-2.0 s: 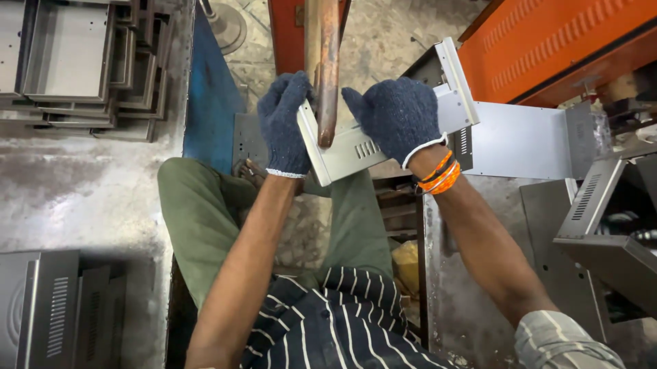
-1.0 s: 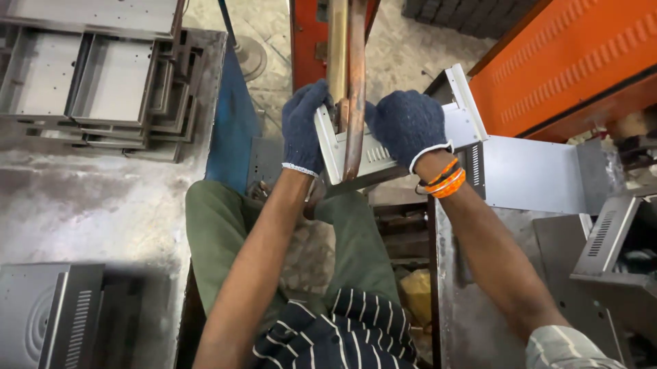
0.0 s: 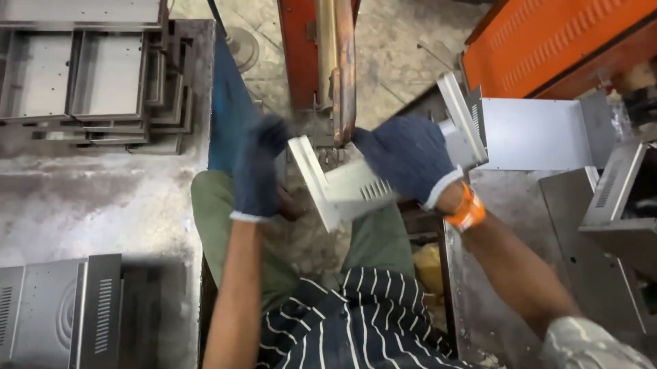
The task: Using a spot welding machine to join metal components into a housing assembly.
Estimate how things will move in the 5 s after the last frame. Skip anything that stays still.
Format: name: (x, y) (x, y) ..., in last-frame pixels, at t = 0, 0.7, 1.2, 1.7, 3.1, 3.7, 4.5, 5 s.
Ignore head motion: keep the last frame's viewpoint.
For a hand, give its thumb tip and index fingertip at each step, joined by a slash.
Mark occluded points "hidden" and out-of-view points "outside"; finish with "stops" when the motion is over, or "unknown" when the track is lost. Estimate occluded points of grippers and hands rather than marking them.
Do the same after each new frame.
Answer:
grey sheet-metal housing with vent slots: (388, 169) (297, 191) (277, 126) (279, 126) (293, 108) (290, 123) (294, 193) (284, 124)
left hand: (268, 141)/(275, 130) (319, 148)/(303, 177) (331, 102)/(310, 116) (331, 99)/(314, 108) (346, 77)/(326, 87) (341, 94)/(323, 106) (353, 170)/(336, 175) (337, 94)/(317, 106)
right hand: (362, 134)/(384, 158) (434, 161)/(416, 145) (354, 109)/(357, 89) (354, 104)/(359, 84) (377, 76)/(371, 83) (367, 107)/(369, 96) (389, 147)/(383, 161) (369, 98)/(366, 105)

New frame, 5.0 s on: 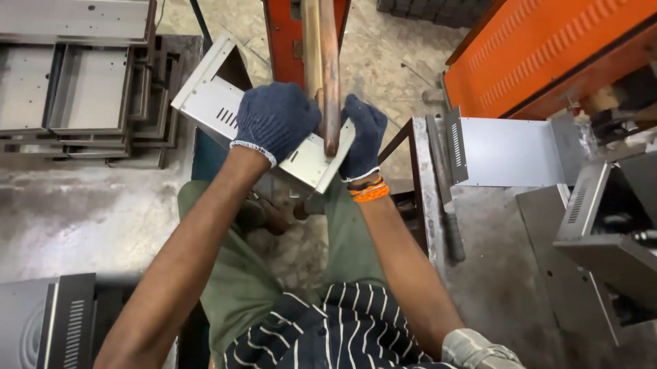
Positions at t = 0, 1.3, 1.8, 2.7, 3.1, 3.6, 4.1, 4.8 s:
grey sheet-metal housing with vent slots: (263, 131) (365, 266) outside (584, 361) (588, 354) (596, 346) stops
left hand: (314, 101)/(296, 113) (445, 236)/(406, 271) outside (514, 324)/(503, 296) (520, 329)/(514, 296) (529, 330)/(551, 316) (524, 316)/(533, 305) (524, 308)/(535, 301)
right hand: (347, 106)/(345, 113) (496, 213)/(487, 195) outside (563, 314)/(550, 331) (548, 314)/(533, 331) (606, 279)/(605, 277) (607, 265)/(605, 270) (597, 266)/(611, 261)

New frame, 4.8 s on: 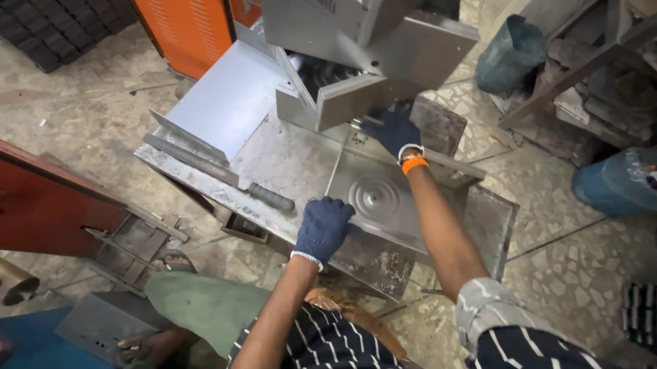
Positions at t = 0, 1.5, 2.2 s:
grey sheet-metal housing with vent slots: (400, 197) (399, 176) (398, 179)
left hand: (352, 227)/(349, 215) (355, 204)/(347, 191) (354, 204)/(346, 189)
right hand: (364, 129)/(367, 115) (366, 123)/(383, 104) (368, 124)/(383, 105)

